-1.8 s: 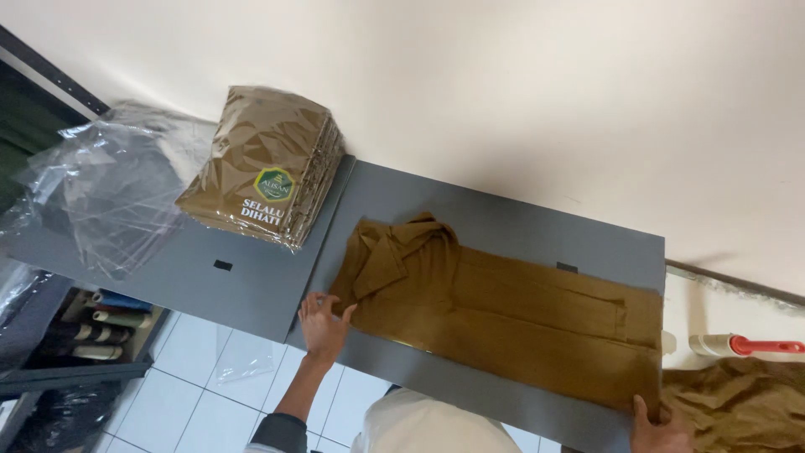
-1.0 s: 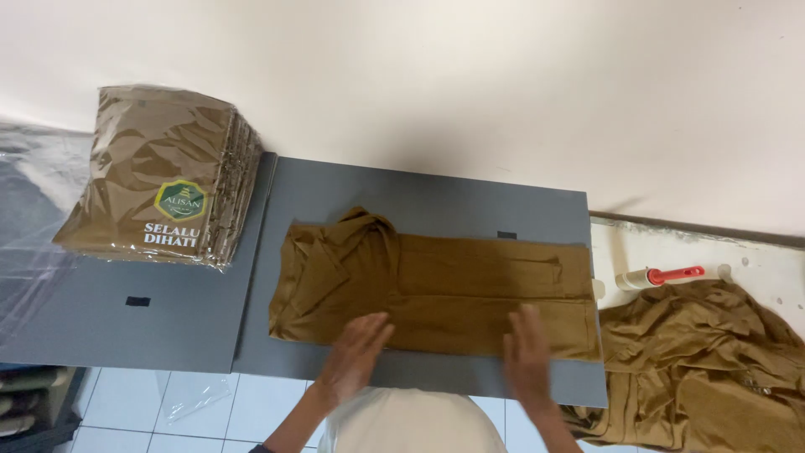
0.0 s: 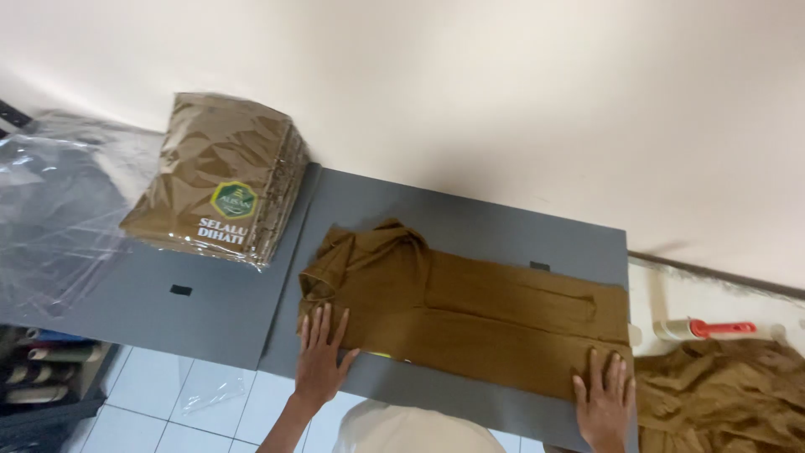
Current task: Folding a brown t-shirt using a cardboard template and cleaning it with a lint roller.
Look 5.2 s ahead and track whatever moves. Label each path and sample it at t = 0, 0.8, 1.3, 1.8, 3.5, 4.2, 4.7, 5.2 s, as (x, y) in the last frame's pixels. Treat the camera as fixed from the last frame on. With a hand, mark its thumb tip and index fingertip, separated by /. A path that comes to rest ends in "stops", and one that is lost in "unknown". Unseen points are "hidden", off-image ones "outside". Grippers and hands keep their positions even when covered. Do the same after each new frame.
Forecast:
brown t-shirt: (465, 315) (466, 314) (467, 307) (466, 325) (456, 313) (455, 304) (450, 306) (456, 318)
left hand: (357, 343)/(343, 305) (344, 350)/(343, 327) (364, 360)/(365, 335) (363, 351)/(362, 328) (355, 327)/(347, 328) (354, 302)/(362, 302) (360, 308)/(329, 291) (350, 316)/(342, 308)
right hand: (576, 377)/(598, 350) (385, 327)/(374, 299) (393, 290)/(394, 281) (562, 411)/(561, 406) unknown

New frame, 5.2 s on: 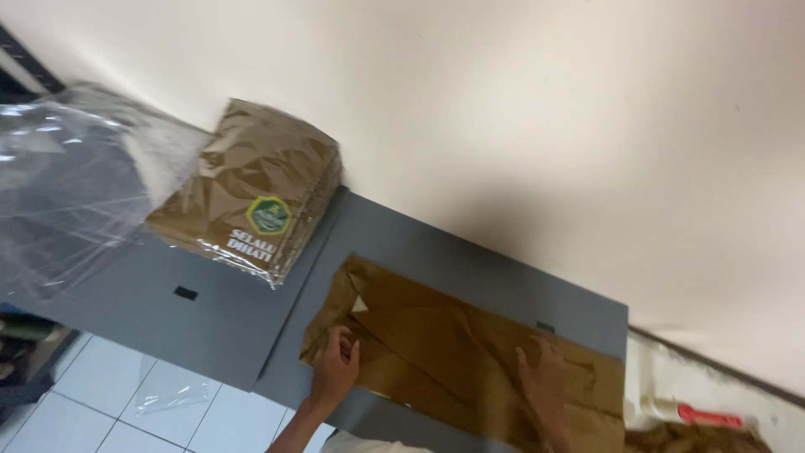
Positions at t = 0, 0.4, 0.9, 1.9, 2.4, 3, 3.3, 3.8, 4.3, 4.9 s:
brown t-shirt: (459, 365) (462, 365) (470, 374) (454, 363) (458, 366) (465, 369) (473, 374) (462, 369) (462, 362) (462, 362)
red-handled lint roller: (687, 413) (687, 413) (687, 413) (687, 413) (687, 413) (687, 413) (687, 413) (687, 413) (687, 413) (622, 407)
left hand: (352, 341)/(346, 331) (395, 340)/(393, 326) (378, 371)/(364, 362) (366, 340)/(345, 352) (342, 321)/(341, 328) (357, 328)/(350, 336) (365, 334)/(355, 326) (354, 354)/(336, 312) (289, 376)/(293, 336) (357, 378)/(362, 347)
right hand: (520, 353)/(535, 341) (540, 451)/outside (597, 421)/(611, 422) (559, 424)/(559, 439) (571, 401)/(569, 406) (585, 407)/(591, 407) (564, 408)/(585, 397) (569, 429)/(592, 421) (690, 405)/(727, 407) (634, 422)/(644, 426)

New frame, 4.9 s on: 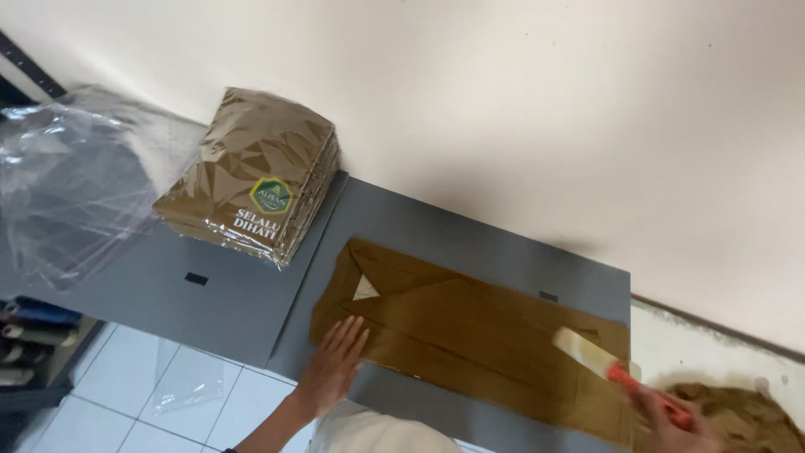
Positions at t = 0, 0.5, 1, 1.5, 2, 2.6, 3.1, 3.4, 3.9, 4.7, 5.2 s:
red-handled lint roller: (614, 371) (414, 355) (395, 345) (354, 341) (325, 363) (520, 449) (511, 442) outside (635, 400) (430, 299) (652, 365)
left hand: (355, 361)/(358, 331) (354, 370)/(354, 310) (339, 386)/(347, 332) (336, 362)/(334, 342) (343, 297)/(348, 291) (339, 370)/(350, 319) (363, 383)/(368, 335) (388, 375)/(383, 329) (407, 334)/(389, 292) (407, 307)/(400, 269) (369, 291)/(353, 256)
right hand: (629, 387)/(640, 390) (448, 380)/(458, 365) (434, 379)/(440, 363) (405, 376)/(413, 362) (375, 399)/(382, 382) outside outside outside (588, 425)/(594, 420) (463, 343)/(467, 327) (642, 391)/(652, 398)

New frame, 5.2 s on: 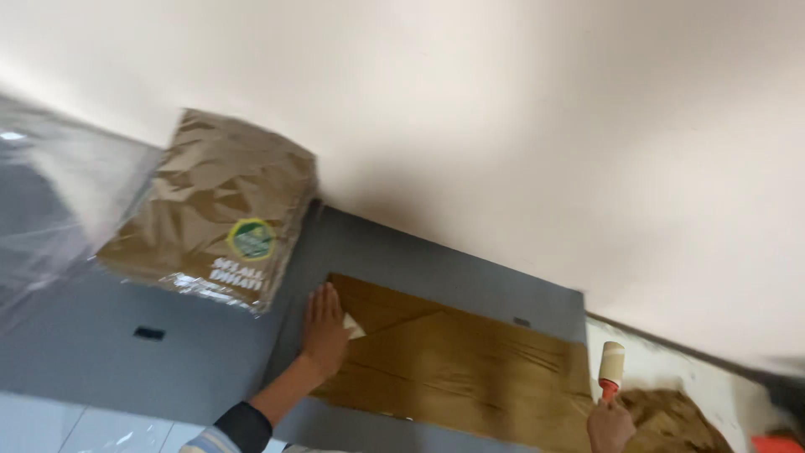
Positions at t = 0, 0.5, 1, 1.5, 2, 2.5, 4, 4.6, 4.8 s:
red-handled lint roller: (610, 380) (364, 309) (312, 288) (333, 390) (396, 401) outside outside stops
cardboard folding template: (353, 328) (353, 328) (353, 328) (353, 328) (353, 328) (353, 328) (594, 384) (611, 398) (623, 411)
left hand: (352, 326)/(333, 288) (330, 416)/(324, 375) (292, 431)/(296, 403) (280, 426)/(295, 407) (328, 372)/(320, 347) (316, 366)/(319, 344) (367, 357)/(343, 322) (343, 350)/(315, 319) (336, 354)/(307, 325)
right hand: (592, 396)/(599, 401) (376, 333)/(381, 332) (352, 314)/(355, 309) (380, 404)/(377, 389) (411, 446)/(414, 432) outside (571, 378)/(570, 376) (606, 400)/(603, 398) (657, 421)/(658, 423)

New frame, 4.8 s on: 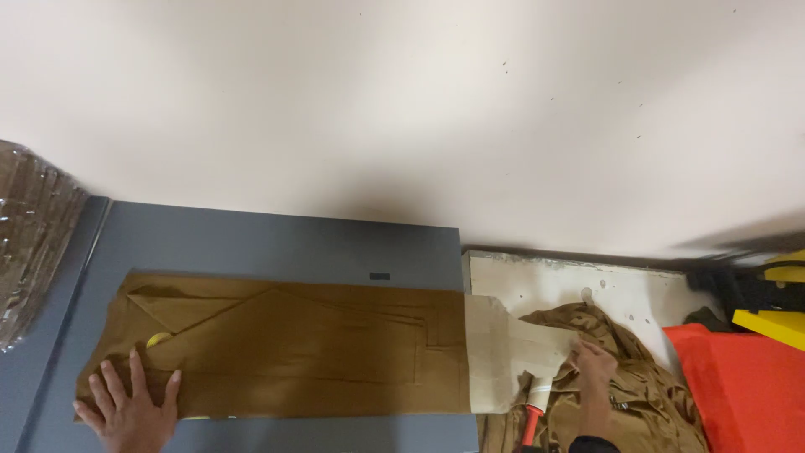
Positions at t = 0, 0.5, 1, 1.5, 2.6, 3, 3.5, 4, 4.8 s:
brown t-shirt: (283, 349) (283, 349) (283, 349) (283, 365) (250, 340) (241, 323) (286, 352) (290, 354) (282, 362)
cardboard folding template: (509, 354) (581, 379) (525, 395) stops
left hand: (176, 374)/(130, 350) (171, 383)/(123, 360) (151, 394)/(99, 374) (245, 383)/(216, 349) (214, 381)/(186, 340) (239, 391)/(225, 400) outside (381, 437)/(371, 430) (350, 437)/outside
right hand: (575, 339)/(578, 340) (733, 384)/(733, 388) (636, 367)/(636, 372) (437, 353)/(461, 347) (393, 312)/(398, 292) (394, 339)/(401, 325) (426, 354)/(425, 344) (417, 339)/(417, 338) (401, 344)/(412, 330)

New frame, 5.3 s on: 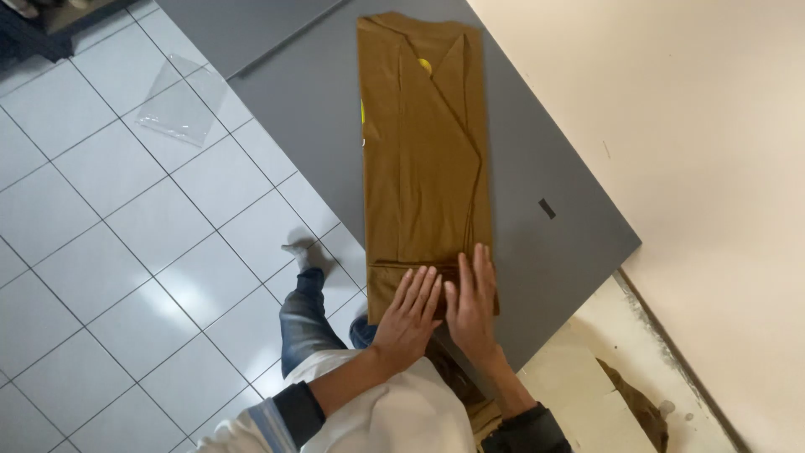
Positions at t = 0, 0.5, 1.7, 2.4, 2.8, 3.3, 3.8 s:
brown t-shirt: (425, 170) (416, 173) (419, 198) (429, 188) (437, 165) stops
left hand: (437, 320)/(433, 281) (425, 348)/(418, 278) (356, 313)/(380, 283) (365, 197)/(371, 191) (421, 97)/(411, 76) (401, 126)/(394, 123) (412, 106)/(402, 92)
right hand: (451, 284)/(465, 261) (421, 294)/(447, 252) (409, 320)/(412, 286) (487, 255)/(483, 256) (496, 170)/(508, 170) (501, 169)/(504, 174) (505, 163)/(504, 183)

